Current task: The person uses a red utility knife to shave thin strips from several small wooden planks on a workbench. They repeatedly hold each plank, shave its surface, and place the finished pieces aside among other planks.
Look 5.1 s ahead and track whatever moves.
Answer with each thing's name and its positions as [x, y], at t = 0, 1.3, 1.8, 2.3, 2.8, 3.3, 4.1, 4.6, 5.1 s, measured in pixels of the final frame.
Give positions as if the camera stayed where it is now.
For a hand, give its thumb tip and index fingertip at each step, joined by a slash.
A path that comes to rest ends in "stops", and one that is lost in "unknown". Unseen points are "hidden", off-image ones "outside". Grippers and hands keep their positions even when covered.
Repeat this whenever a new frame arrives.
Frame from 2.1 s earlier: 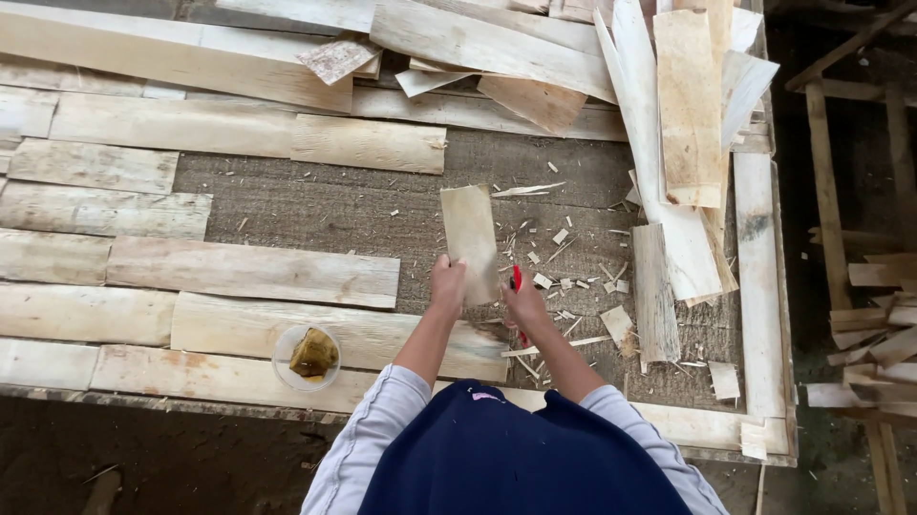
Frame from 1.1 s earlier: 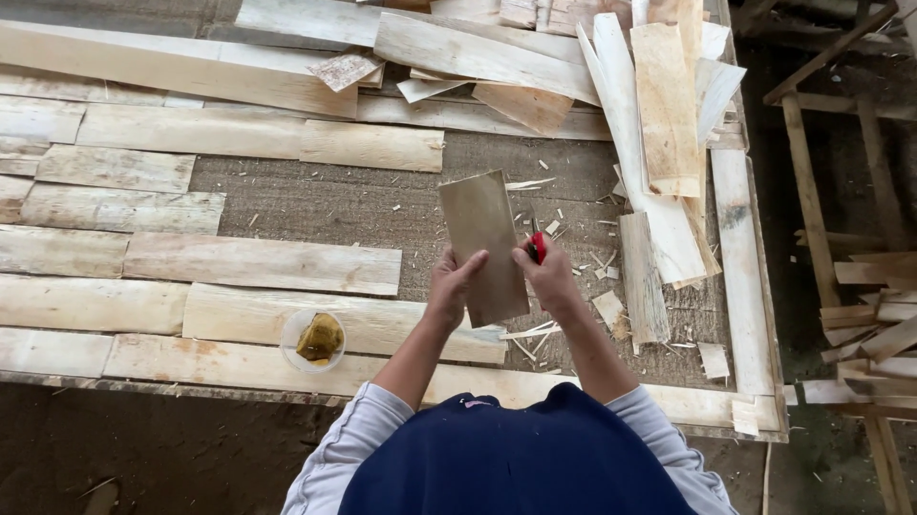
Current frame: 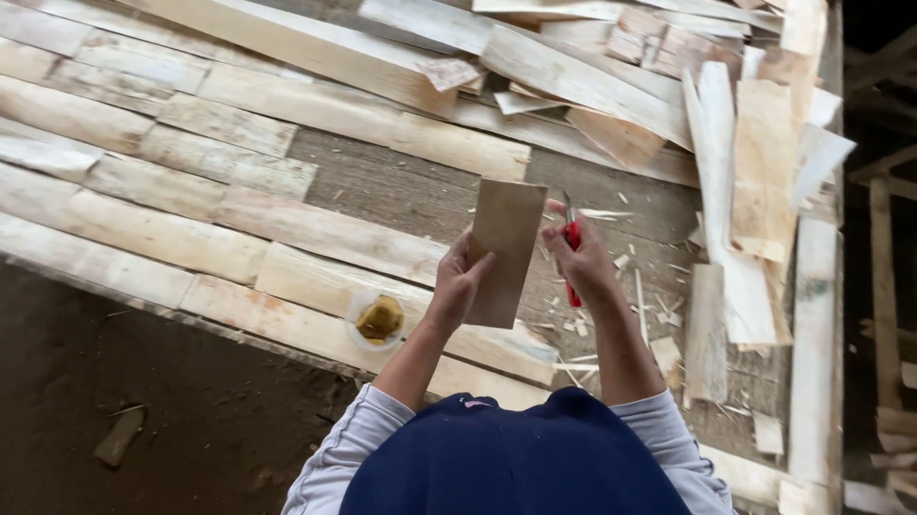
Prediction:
red utility knife: [572, 250] [387, 183] [386, 176] [397, 178] [392, 176] [387, 172] [387, 170] [386, 166] [326, 181]
short pale veneer plank: [504, 253] [341, 159] [339, 158] [347, 163] [345, 162] [342, 160] [342, 160] [340, 158] [335, 153]
left hand: [499, 253]/[488, 223] [295, 191]/[293, 178] [285, 182]/[288, 164] [285, 177]/[288, 162] [283, 176]/[288, 162] [284, 179]/[286, 164] [291, 169]/[289, 152] [297, 173]/[294, 159] [300, 194]/[298, 179]
right hand: [545, 229]/[549, 210] [372, 170]/[382, 167] [373, 166]/[381, 164] [379, 174]/[388, 172] [373, 175]/[383, 172] [369, 173]/[380, 169] [368, 172]/[380, 170] [371, 168]/[380, 166] [315, 189]/[326, 188]

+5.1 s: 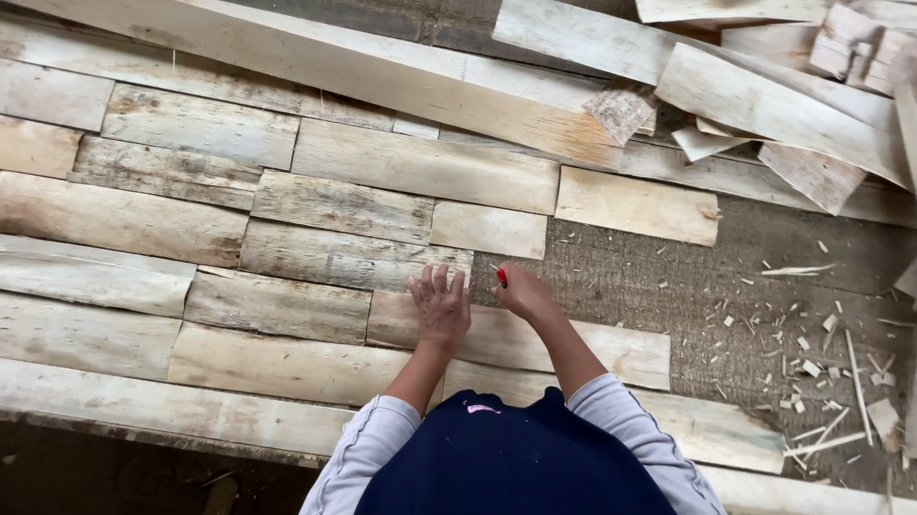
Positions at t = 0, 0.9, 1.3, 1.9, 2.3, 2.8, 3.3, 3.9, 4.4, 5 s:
red utility knife: [503, 278] [695, 369] [795, 414] [909, 401] outside outside outside outside outside [892, 380]
long tan veneer plank: hidden outside outside outside outside outside outside outside [838, 412] [801, 364]
left hand: [465, 291]/[462, 274] [674, 394]/[677, 379] [782, 455]/[782, 433] [861, 439]/[850, 417] outside outside outside [894, 336]/[904, 313] [797, 361]/[795, 364] [790, 382]/[770, 367]
right hand: [495, 291]/[501, 284] [693, 385]/[689, 375] [793, 428]/[789, 423] [904, 406]/[900, 394] outside outside outside outside [914, 427]/[897, 414] [866, 393]/[856, 370]

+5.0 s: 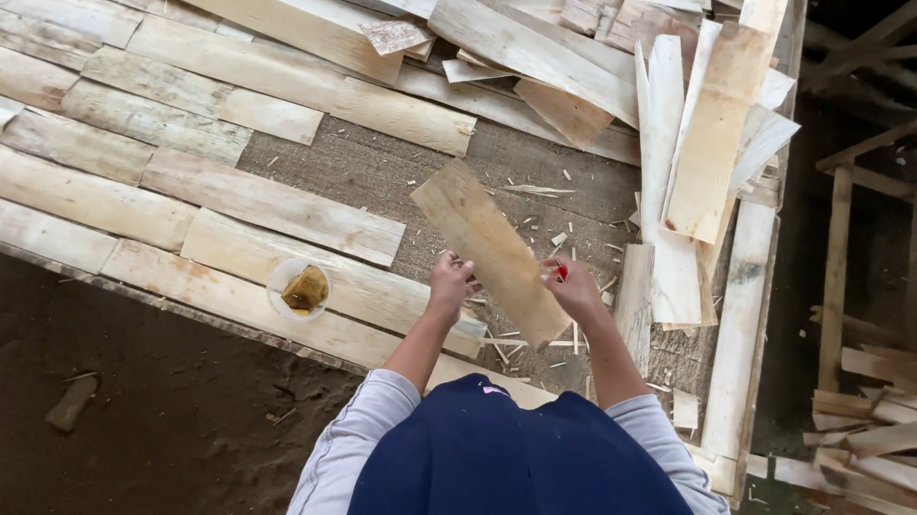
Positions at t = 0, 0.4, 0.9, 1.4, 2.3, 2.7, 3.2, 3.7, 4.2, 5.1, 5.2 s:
red utility knife: [563, 273] [562, 310] [536, 291] [573, 328] [630, 329] [585, 325] [539, 310] [442, 239] [420, 222] [632, 336] [631, 338]
long tan veneer plank: [491, 252] [455, 237] [438, 210] [521, 244] [556, 285] [554, 283] [451, 220] [349, 183] [330, 161] [536, 283] [540, 285]
left hand: [472, 262]/[466, 252] [438, 249]/[428, 244] [430, 233]/[405, 219] [503, 269]/[490, 243] [535, 308]/[524, 275] [541, 311]/[541, 296] [469, 258]/[457, 251] [379, 244]/[368, 232] [358, 233]/[349, 220] [526, 305]/[518, 291] [527, 305]/[519, 294]
right hand: [537, 281]/[540, 264] [543, 290]/[544, 279] [515, 271]/[521, 261] [554, 311]/[557, 298] [615, 329]/[637, 319] [567, 325]/[581, 312] [526, 279]/[538, 266] [422, 212]/[433, 199] [405, 196]/[414, 186] [607, 338]/[644, 328] [609, 339]/[650, 325]

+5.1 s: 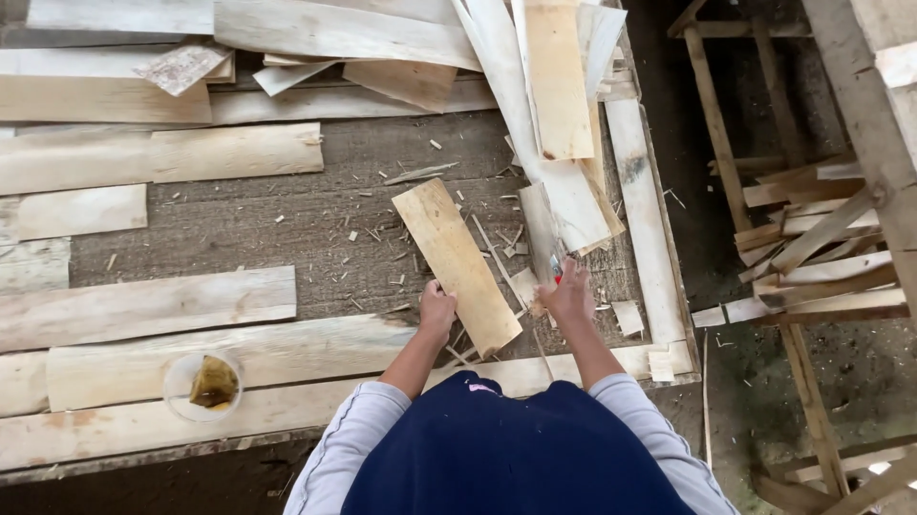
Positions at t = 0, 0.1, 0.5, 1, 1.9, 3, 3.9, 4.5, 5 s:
red utility knife: [559, 279] [559, 281] [539, 279] [512, 278] [490, 261] [510, 273] [498, 277] stops
narrow grey wooden strip: [543, 240] [545, 240] [500, 234] [456, 236] stops
left hand: [454, 292]/[443, 281] [456, 292]/[446, 282] [464, 286]/[444, 270] [463, 269]/[452, 258] [465, 268]/[440, 236] [465, 270]/[431, 233] stops
right hand: [538, 291]/[567, 267] [540, 291]/[571, 261] [509, 270]/[516, 258] [481, 279]/[482, 255] [474, 270]/[470, 248] [489, 272]/[486, 258] [485, 287]/[480, 260] stops

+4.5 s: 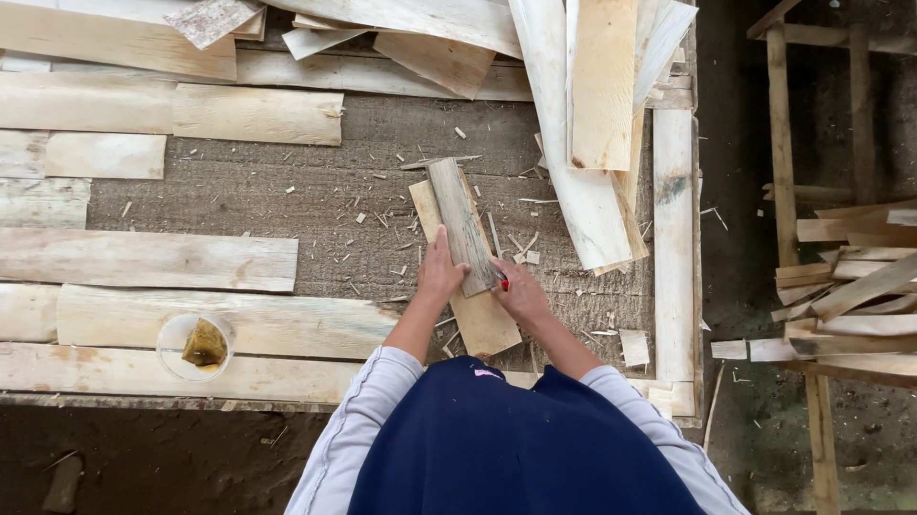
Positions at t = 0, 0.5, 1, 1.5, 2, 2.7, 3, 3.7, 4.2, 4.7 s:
red utility knife: [504, 283] [506, 284] [528, 267] [484, 225] [475, 209] [480, 222] [490, 239] [503, 273] [513, 300] [522, 324]
right hand: [488, 292]/[488, 262] [489, 292]/[489, 263] [508, 256]/[515, 238] [464, 213]/[474, 212] [450, 191]/[466, 188] [452, 203]/[468, 197] [456, 216]/[472, 209] [468, 242]/[484, 234] [478, 264]/[494, 258] [484, 289]/[499, 282]

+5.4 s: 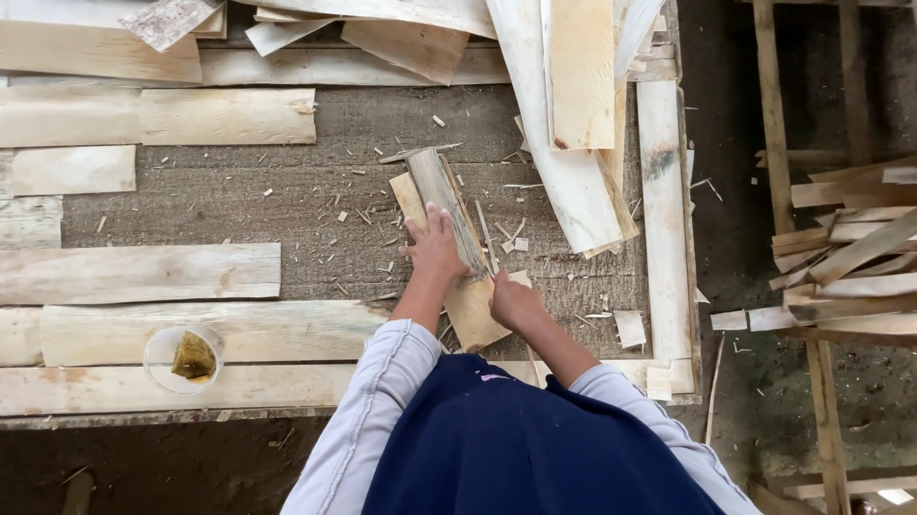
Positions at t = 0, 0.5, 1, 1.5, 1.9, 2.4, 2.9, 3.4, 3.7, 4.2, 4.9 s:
red utility knife: hidden hidden hidden [511, 311] [477, 259] [539, 264] [513, 278] [499, 299] [508, 320] [515, 330] [530, 357]
long tan veneer plank: [456, 278] [456, 278] [456, 278] [456, 278] [443, 265] [460, 255] [432, 230] stops
narrow grey wooden strip: [447, 215] [447, 217] [448, 216] [450, 223] [443, 219] [512, 191] stops
left hand: [469, 273]/[444, 216] [471, 274]/[444, 216] [471, 274]/[445, 215] [448, 248]/[426, 217] [451, 287]/[432, 266] [457, 278]/[432, 268] [433, 277]/[422, 256] [471, 318]/[466, 279] stops
right hand: [486, 300]/[500, 293] [499, 312]/[507, 307] [510, 324]/[519, 325] [498, 321]/[511, 319] [450, 281]/[482, 259] [523, 269]/[539, 254] [494, 283]/[511, 279] [476, 289]/[492, 288] [469, 281]/[485, 279] [473, 292]/[490, 289] [488, 318]/[500, 314]

